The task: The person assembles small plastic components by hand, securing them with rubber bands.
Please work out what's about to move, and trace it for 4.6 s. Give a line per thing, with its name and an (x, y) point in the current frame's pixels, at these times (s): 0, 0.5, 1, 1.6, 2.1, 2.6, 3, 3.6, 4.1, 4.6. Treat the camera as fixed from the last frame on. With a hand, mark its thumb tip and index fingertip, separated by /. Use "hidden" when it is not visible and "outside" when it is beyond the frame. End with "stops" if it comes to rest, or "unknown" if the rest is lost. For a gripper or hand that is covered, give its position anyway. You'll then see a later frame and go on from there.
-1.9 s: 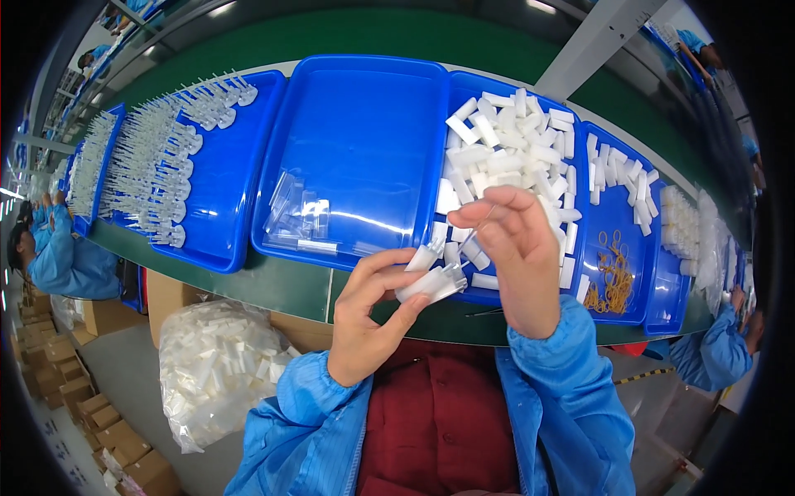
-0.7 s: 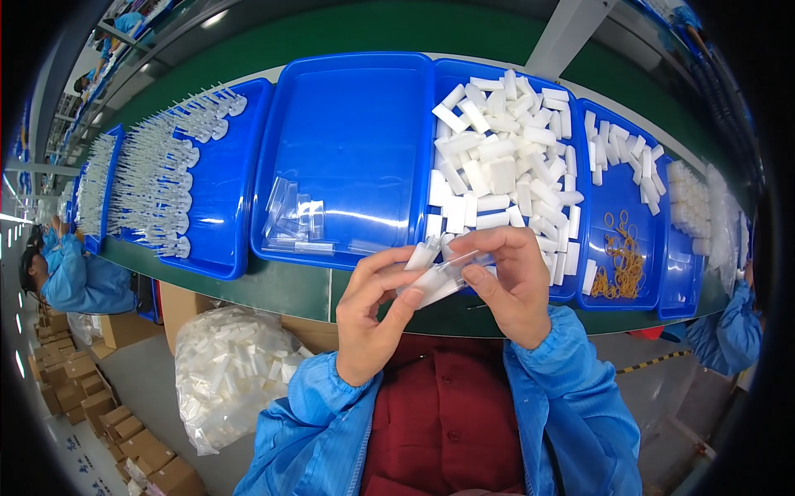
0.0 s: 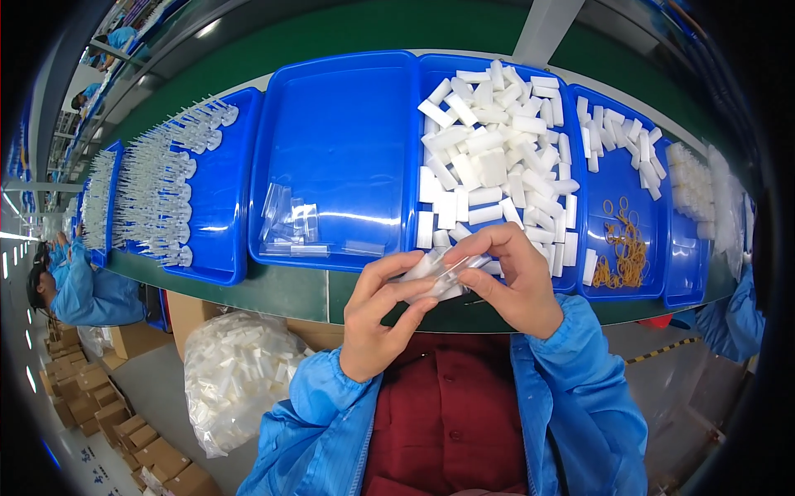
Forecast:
white wedge cylinder assembly: (434, 274) (432, 267) (441, 274) (401, 286) (378, 275) (342, 269) (288, 269) (397, 267) (408, 268) (415, 264)
clear plastic strip: (460, 265) (444, 271) hidden hidden hidden hidden hidden hidden hidden hidden
clear plastic strip: hidden hidden hidden hidden hidden hidden hidden (427, 235) (446, 246) (451, 244)
left hand: (429, 298)/(431, 282) (426, 289)/(427, 264) (418, 304)/(414, 275) (398, 314)/(387, 265) (396, 304)/(354, 264) (351, 293)/(331, 272) (296, 284)/(278, 270) (402, 289)/(392, 267) (407, 286)/(398, 266) (412, 284)/(410, 266)
right hand: (463, 275)/(463, 250) (463, 272)/(461, 255) (463, 285)/(467, 257) (431, 301)/(426, 269) (402, 292)/(389, 259) (373, 259)/(360, 239) (356, 216)/(336, 208) (424, 249)/(436, 200) (434, 262)/(458, 219) (439, 261)/(467, 224)

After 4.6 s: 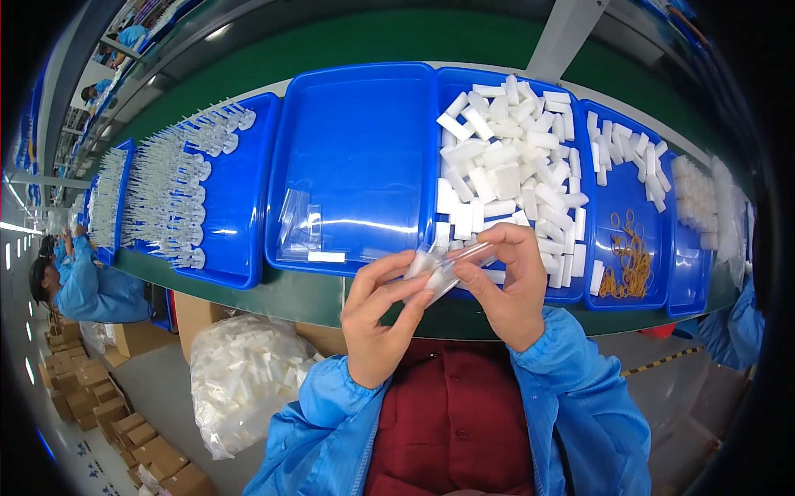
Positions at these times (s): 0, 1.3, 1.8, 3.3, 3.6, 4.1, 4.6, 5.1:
white wedge cylinder assembly: (431, 273) (432, 280) (434, 284) (448, 299) (475, 308) (439, 274) (466, 271) (475, 258)
clear plastic strip: (467, 254) (463, 267) (455, 275) hidden hidden hidden hidden hidden
yellow rubber band: hidden hidden hidden hidden hidden hidden (628, 253) (535, 262)
left hand: (428, 293)/(427, 275) (435, 299)/(432, 283) (436, 308)/(437, 281) (476, 304)/(485, 284) (501, 324)/(513, 298) (482, 294)/(465, 273) (519, 302)/(497, 267) (523, 274)/(503, 266)
right hand: (455, 271)/(482, 236) (454, 283)/(475, 250) (452, 291)/(462, 257) (453, 331)/(445, 275) (470, 339)/(475, 279) (628, 263)/(635, 257) (632, 253)/(627, 253) (559, 258)/(555, 229)

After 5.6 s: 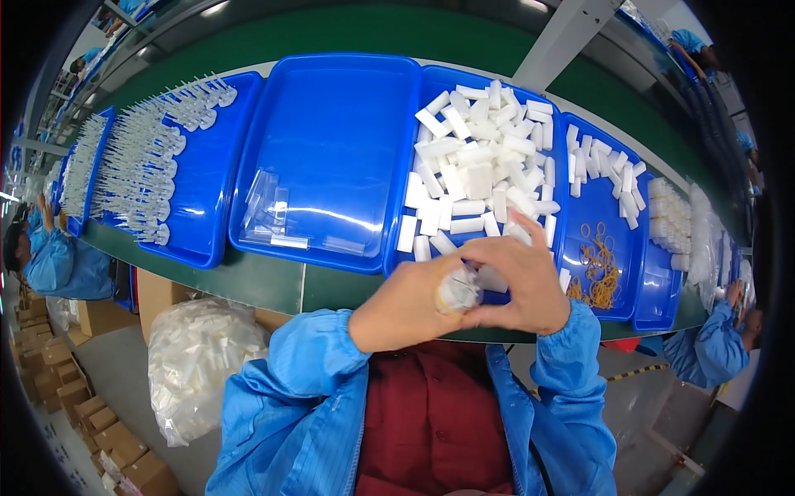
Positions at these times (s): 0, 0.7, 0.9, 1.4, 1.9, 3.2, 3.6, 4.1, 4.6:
white wedge cylinder assembly: (457, 289) (448, 285) (454, 282) (449, 287) (457, 289) (415, 313) (432, 325) stops
yellow rubber band: (445, 301) (438, 308) (485, 303) (432, 297) (457, 287) (407, 320) (423, 329) stops
black metal tweezers: hidden hidden hidden hidden hidden (512, 314) (508, 292) (505, 297) (500, 288)
left hand: (476, 312)/(475, 281) (487, 325)/(484, 263) (479, 309)/(453, 202) (469, 320)/(465, 227) (444, 313)/(442, 249) (439, 331)/(435, 288) (451, 345)/(451, 302) (453, 347)/(453, 307) (457, 350)/(456, 314)
right hand: (464, 322)/(475, 260) (503, 245)/(522, 176) (464, 341)/(497, 225) (449, 314)/(454, 264) (468, 320)/(476, 259) (505, 319)/(507, 310) (529, 280)/(529, 277) (519, 290)/(526, 287) (513, 277)/(516, 274)

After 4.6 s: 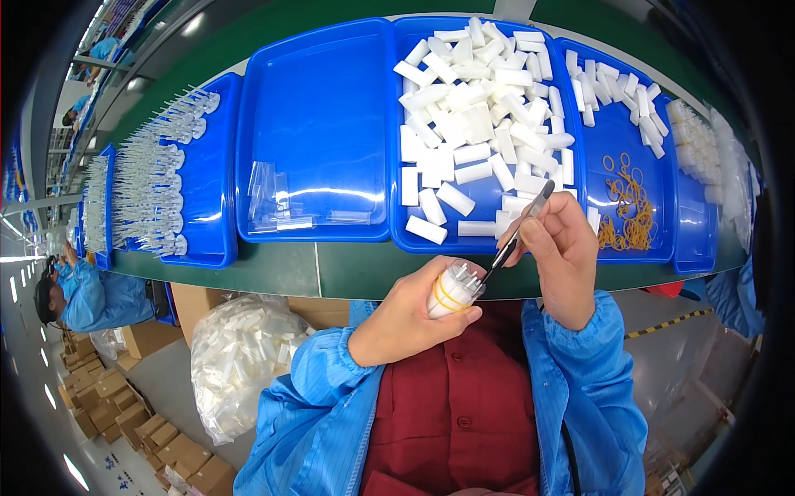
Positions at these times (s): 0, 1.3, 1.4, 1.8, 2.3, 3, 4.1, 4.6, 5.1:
white wedge cylinder assembly: (455, 290) (464, 282) (464, 285) (467, 276) (631, 215) (701, 189) (715, 189) stops
yellow rubber band: (447, 296) (464, 279) (464, 282) (466, 271) (629, 214) hidden hidden hidden hidden
black metal tweezers: (515, 236) hidden hidden hidden (502, 266) stops
pronged plastic base: hidden hidden hidden hidden hidden hidden (202, 232) (266, 201) (441, 234)
left hand: (480, 312)/(476, 271) (465, 323)/(454, 237) (459, 323)/(457, 245) (465, 318)/(459, 238) (476, 293)/(484, 216) (465, 253)/(469, 211) (208, 242)/(201, 231) (279, 227)/(258, 214) (442, 256)/(443, 240)
right hand: (528, 221)/(532, 218) (471, 307)/(473, 239) (472, 309)/(473, 242) (472, 309)/(472, 230) (637, 221)/(650, 186) (708, 187)/(713, 186) (517, 179)/(518, 158) (514, 167)/(504, 144) (644, 139)/(647, 124)

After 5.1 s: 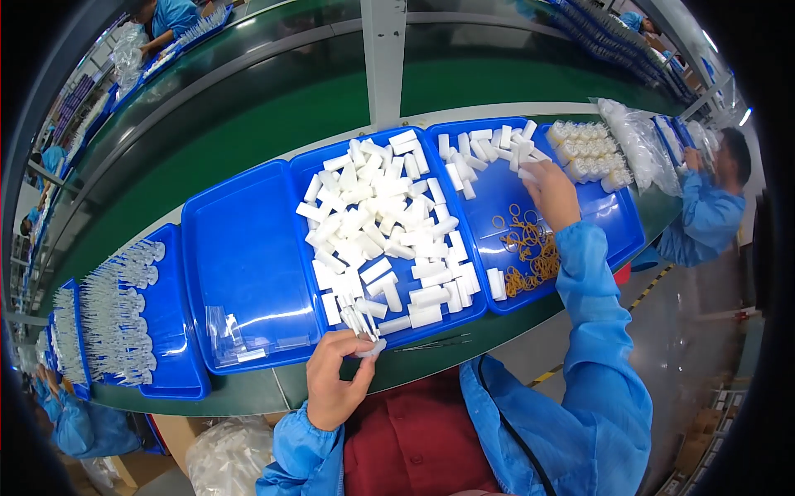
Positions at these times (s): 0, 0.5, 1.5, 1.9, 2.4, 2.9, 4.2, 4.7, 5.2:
pronged plastic base: (365, 337) (401, 349) (398, 346) (392, 342) (404, 350) (398, 351) (414, 348) (402, 351) (395, 351)
white wedge piece: (527, 172) (444, 268) (411, 336) (403, 327) (416, 334) (416, 335) (425, 333) (415, 335) (410, 346)
white wedge piece: hidden (514, 185) (514, 185) (521, 182) (435, 266) (406, 328) (412, 329) (401, 331) (397, 331)
white wedge piece: hidden (543, 191) (543, 191) (543, 191) (543, 191) (543, 191) (434, 281) (417, 302) (401, 339)
left hand: (373, 353)/(367, 343) (402, 370)/(393, 355) (395, 363)/(398, 349) (388, 359)/(392, 344) (399, 368)/(404, 350) (394, 364)/(389, 348) (401, 369)/(418, 348) (391, 370)/(407, 350) (395, 365)/(390, 351)
right hand: (531, 176)/(530, 162) (450, 259)/(442, 235) (426, 320)/(419, 314) (525, 184)/(528, 168) (445, 253)/(430, 240) (417, 311)/(406, 300) (437, 272)/(431, 252) (420, 291)/(419, 279) (408, 334)/(409, 319)

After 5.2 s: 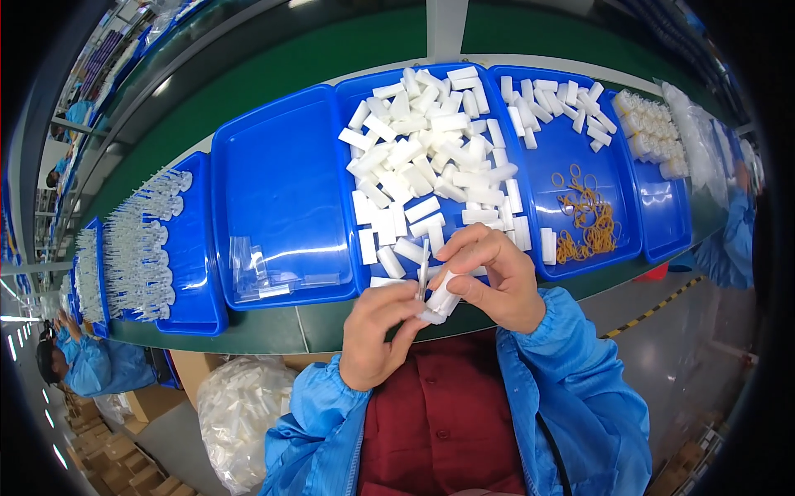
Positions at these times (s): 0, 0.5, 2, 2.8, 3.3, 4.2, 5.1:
pronged plastic base: (431, 305) (427, 297) (430, 294) (449, 309) (455, 316) (444, 320) (403, 296)
white wedge piece: (448, 301) (444, 287) (442, 278) (465, 295) (474, 307) (457, 315) (413, 276)
white wedge piece: (437, 283) (451, 271) hidden hidden hidden hidden hidden
white wedge piece: (442, 293) (440, 286) (433, 275) (453, 291) (461, 301) hidden (406, 274)
white wedge piece: hidden hidden (544, 148) (476, 232) (481, 260) (453, 301) (393, 277)
left hand: (428, 320)/(427, 305) (420, 312)/(421, 298) (420, 310)/(432, 295) (439, 332)/(455, 320) (440, 340)/(461, 329) (435, 334)/(439, 317) (407, 313)/(398, 304)
right hand: (449, 288)/(454, 271) (539, 195)/(532, 183) (553, 150)/(553, 138) (487, 227)/(486, 208) (488, 250)/(489, 247) (468, 299)/(459, 273) (522, 218)/(518, 233)

